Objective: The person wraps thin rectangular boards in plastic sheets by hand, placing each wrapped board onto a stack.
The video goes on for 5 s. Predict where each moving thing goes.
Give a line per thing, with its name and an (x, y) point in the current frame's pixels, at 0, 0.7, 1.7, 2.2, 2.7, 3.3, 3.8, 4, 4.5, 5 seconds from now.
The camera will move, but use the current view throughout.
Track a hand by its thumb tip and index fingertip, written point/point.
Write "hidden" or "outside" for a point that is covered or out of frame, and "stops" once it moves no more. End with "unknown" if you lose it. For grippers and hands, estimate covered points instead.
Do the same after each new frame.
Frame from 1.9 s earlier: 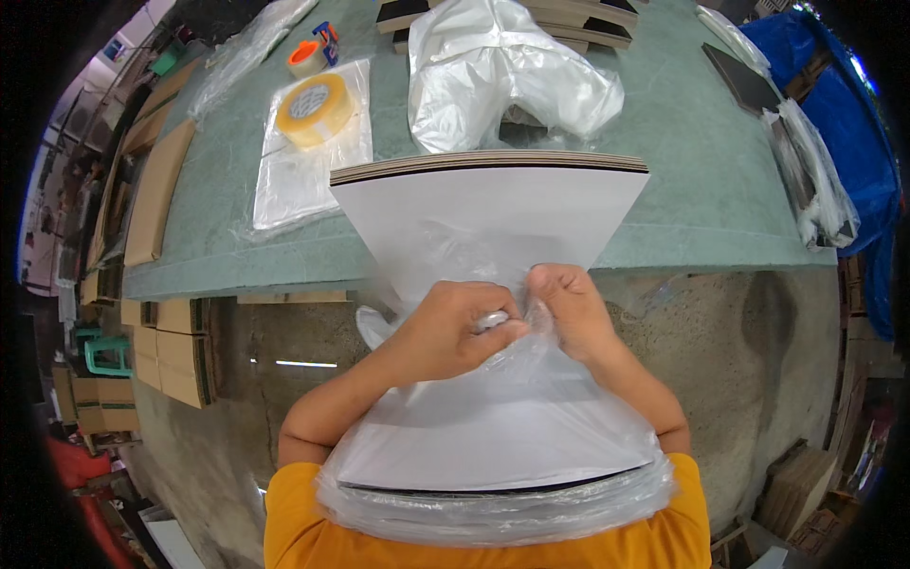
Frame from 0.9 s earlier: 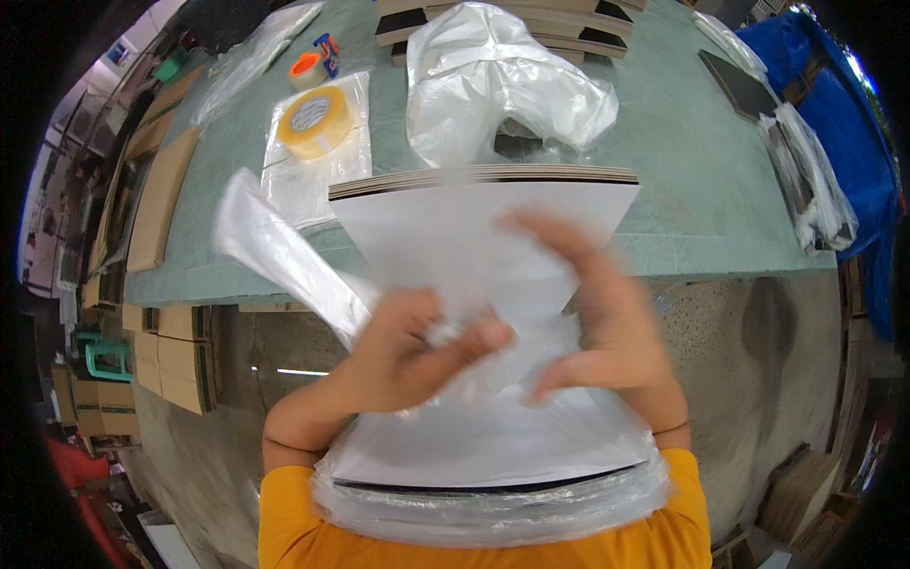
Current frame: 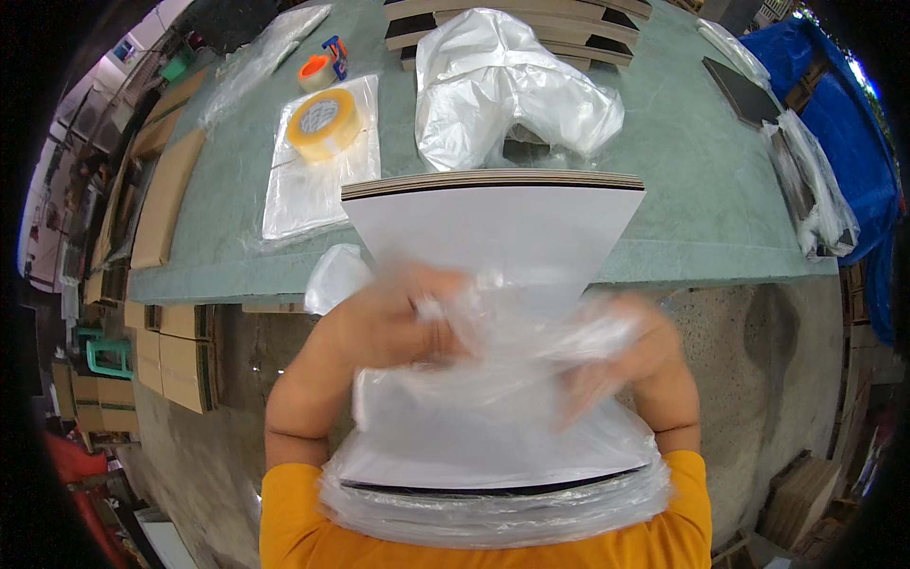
bunch of clear plastic bags: (341, 277) (334, 296) (349, 345) (352, 347) (354, 348) (511, 313) (471, 287) (455, 278) (486, 270) (353, 294)
thin black-and-white board: (492, 242) (492, 242) (492, 279) (496, 404) (499, 430) stops
clear plastic bag: (519, 349) (504, 325) (497, 284) (496, 415) (495, 447) (500, 437) stops
left hand: (466, 330)/(483, 323) (418, 364)/(420, 352) (318, 291)/(340, 245) (416, 329)/(416, 331) (483, 443)/(492, 428) (487, 308)/(498, 238) (454, 286)/(444, 228) (442, 266)/(432, 224) (534, 353)/(528, 300) (252, 274)/(250, 260)
right hand: (563, 421)/(515, 414) (614, 354)/(615, 342) (664, 285)/(662, 258) (558, 324)/(558, 326) (533, 440)/(495, 419) (538, 345)/(514, 287) (547, 384)/(526, 323) (543, 355)/(546, 341) (521, 341)/(519, 326) (620, 311)/(608, 306)

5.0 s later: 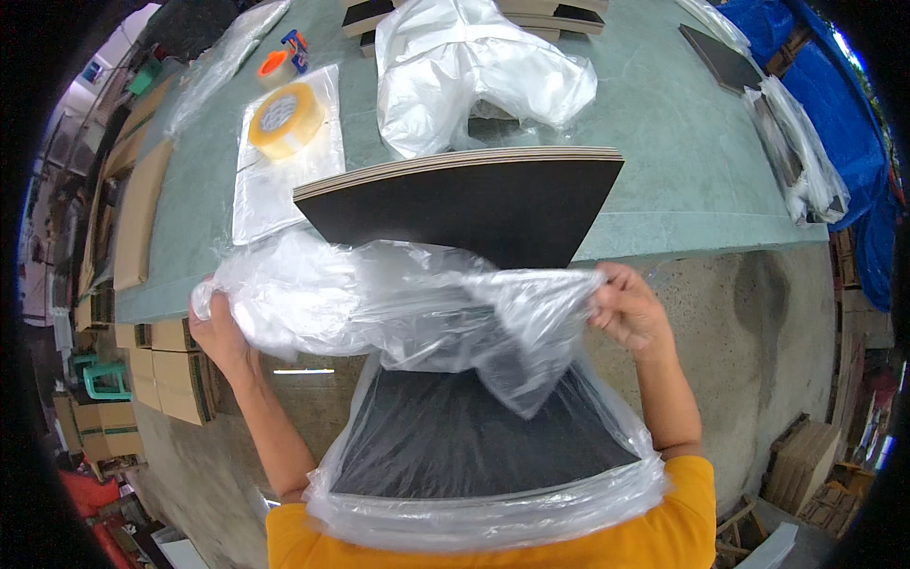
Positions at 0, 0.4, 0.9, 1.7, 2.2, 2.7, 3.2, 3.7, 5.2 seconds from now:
bunch of clear plastic bags: (320, 296) (450, 366) (472, 323) (458, 377) (452, 369) (361, 331) (361, 407) (325, 326) (333, 403)
thin black-and-white board: (464, 216) (464, 216) (464, 216) (464, 216) (464, 216) (464, 216) (464, 216) (464, 216) (483, 393)
clear plastic bag: (505, 320) (512, 367) (494, 338) (532, 360) (525, 357) (552, 351) (562, 358) (499, 297) (489, 399)
left hand: (223, 284)/(220, 270) (501, 366)/(489, 342) (465, 304)/(453, 295) (510, 343)/(494, 327) (499, 324)/(486, 321) (507, 389)/(512, 363) (417, 384)/(450, 353) (380, 371)/(375, 363) (394, 359)/(394, 359)
right hand: (604, 291)/(592, 286) (540, 312)/(527, 310) (526, 400)/(533, 369) (503, 306)/(513, 316) (531, 294)/(529, 309) (566, 349)/(582, 279) (543, 399)/(507, 383) (613, 237)/(618, 213) (559, 335)/(558, 331)

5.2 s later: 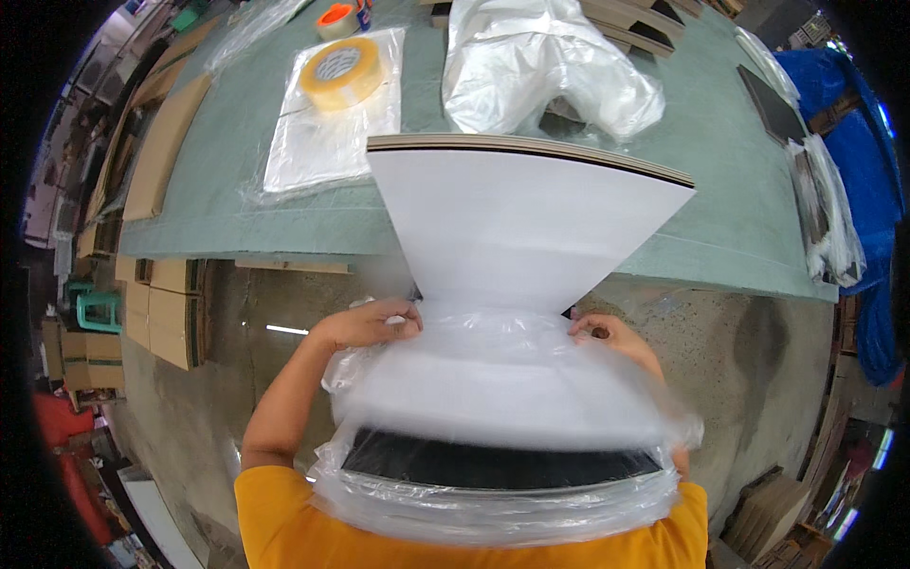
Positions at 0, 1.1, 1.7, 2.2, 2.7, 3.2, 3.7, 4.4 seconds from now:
bunch of clear plastic bags: (346, 370) (366, 344) (389, 305) (504, 329) (496, 326) (503, 348) (459, 260) (501, 321)
thin black-and-white board: (500, 384) (504, 411) stops
clear plastic bag: (505, 391) (501, 406) (527, 426) stops
clear plastic bag: hidden hidden hidden hidden hidden hidden (558, 270) (573, 281)
left hand: (419, 334)/(416, 334) (411, 305)/(404, 278) (525, 314)/(524, 306) (535, 238)/(525, 240) (503, 235)/(490, 261) (574, 294)/(568, 279) (392, 226)/(375, 240) (567, 286)/(538, 281)
right hand: (580, 340)/(578, 337) (605, 303)/(604, 305) (521, 333)/(514, 322) (526, 317)/(513, 295) (636, 279)/(604, 280) (561, 287)/(542, 292) (618, 313)/(603, 272) (588, 294)/(587, 294)

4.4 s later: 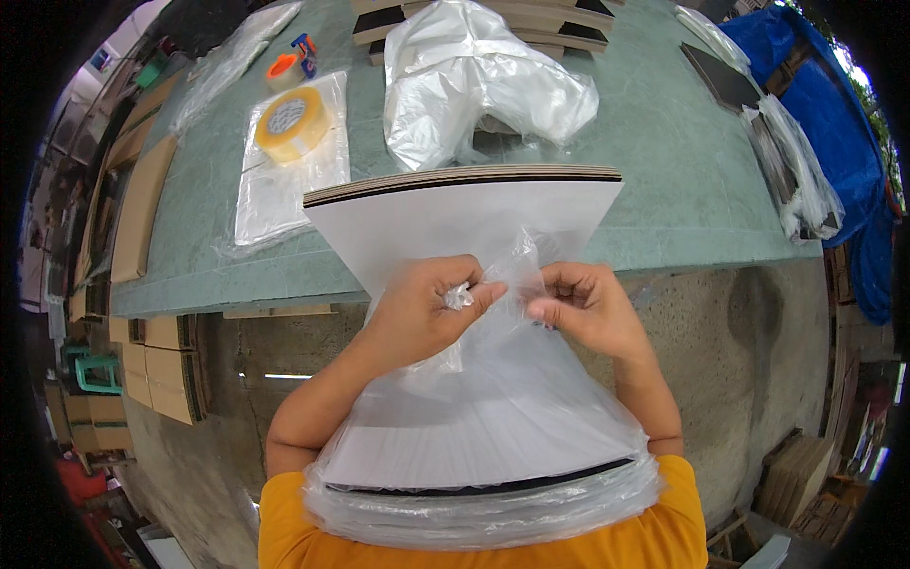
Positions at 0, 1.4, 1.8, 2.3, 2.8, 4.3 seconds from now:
bunch of clear plastic bags: (448, 341) (444, 378) (335, 380) (348, 315) (306, 339) (338, 344)
clear plastic bag: (512, 292) (532, 288) (521, 336) (522, 336) (389, 286) (484, 427)
left hand: (503, 299)/(477, 298) (500, 310)/(493, 310) (407, 395)/(443, 379) (428, 422)/(436, 408) (254, 245)/(244, 237) (471, 407)/(468, 391)
right hand: (529, 302)/(531, 301) (593, 269)/(548, 301) (618, 344)/(595, 351) (585, 295)/(577, 281) (605, 277)/(605, 245) (506, 379)/(492, 366)

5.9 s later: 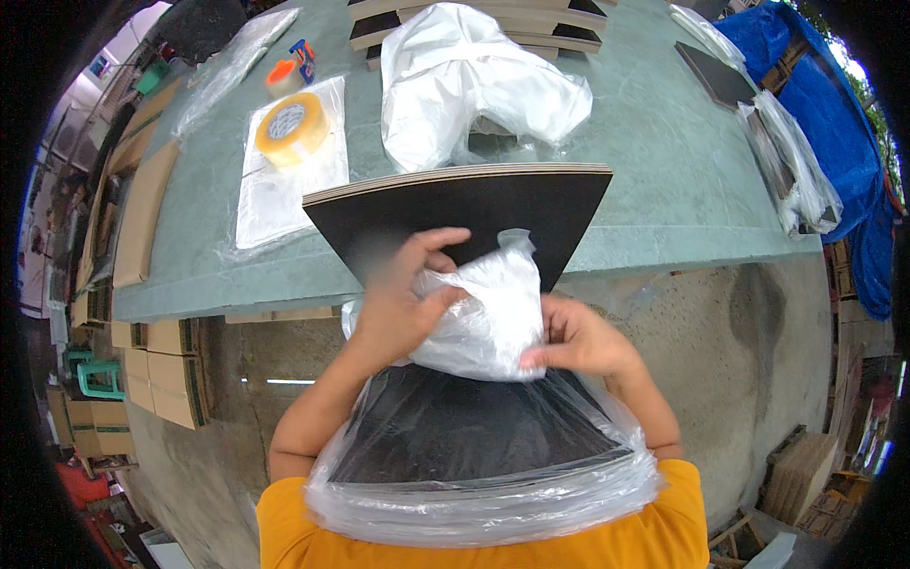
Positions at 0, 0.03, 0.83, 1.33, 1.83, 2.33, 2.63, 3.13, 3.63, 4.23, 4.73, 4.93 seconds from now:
bunch of clear plastic bags: (481, 320) (480, 325) (469, 356) (309, 306) (429, 339) (452, 341) (440, 345) (441, 369) (349, 350) (347, 329) (363, 336) (314, 308)
clear plastic bag: hidden hidden hidden (486, 301) (502, 304) (497, 301) (503, 289) (508, 312) (480, 288) (419, 280) (474, 344) (455, 267)
left hand: (462, 301)/(468, 242) (455, 297)/(460, 241) (512, 335)/(524, 274) (223, 284)/(217, 284) (493, 285)/(472, 281) (476, 332)/(477, 280) (472, 339)/(477, 289) (494, 318)/(475, 318) (338, 283)/(332, 276) (384, 294)/(375, 289) (481, 313)/(468, 308) (276, 265)/(273, 263)
right hand: (521, 370)/(503, 328) (522, 380)/(502, 344) (506, 305)/(507, 318) (580, 296)/(568, 297) (518, 325)/(525, 305) (612, 226)/(604, 228) (538, 276)/(537, 278) (570, 274)/(558, 290) (532, 293)/(525, 294) (535, 303)/(505, 321) (506, 275)/(503, 285) (594, 281)/(593, 294)

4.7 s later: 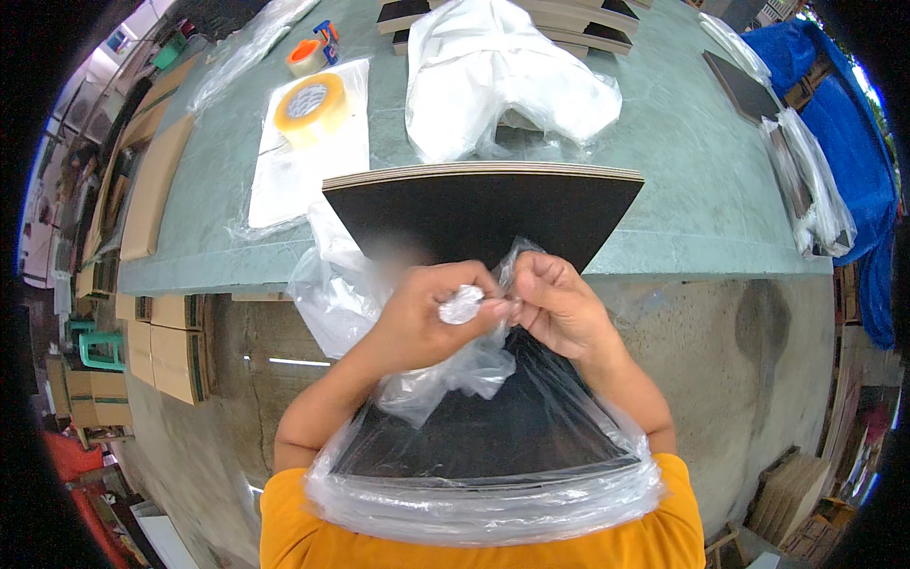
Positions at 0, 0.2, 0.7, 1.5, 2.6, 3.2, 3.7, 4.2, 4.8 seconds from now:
bunch of clear plastic bags: (377, 327) (326, 294) (337, 285) (315, 274) (366, 322) (338, 327) (283, 263) (318, 363) (345, 379)
thin black-and-white board: (483, 225) (483, 225) (483, 225) (483, 225) (475, 212) (475, 209) (472, 263) (476, 334) (487, 398)
clear plastic bag: (491, 341) (477, 262) (556, 315) (480, 365) (481, 256) (479, 258) (481, 307) (479, 337) (495, 399)
left hand: (500, 310)/(487, 305) (288, 248)/(286, 245) (486, 332)/(487, 325) (408, 316)/(415, 305) (312, 262)/(336, 181) (306, 271)/(331, 199) (336, 298)/(322, 251) (327, 341)/(347, 324) (388, 354)/(392, 341)
right hand: (529, 274)/(525, 284) (617, 287)/(614, 299) (594, 287)/(560, 278) (591, 475)/(585, 463) (652, 249)/(643, 188) (649, 245)/(644, 202) (638, 285)/(652, 246) (619, 322)/(603, 306) (600, 322)/(594, 332)

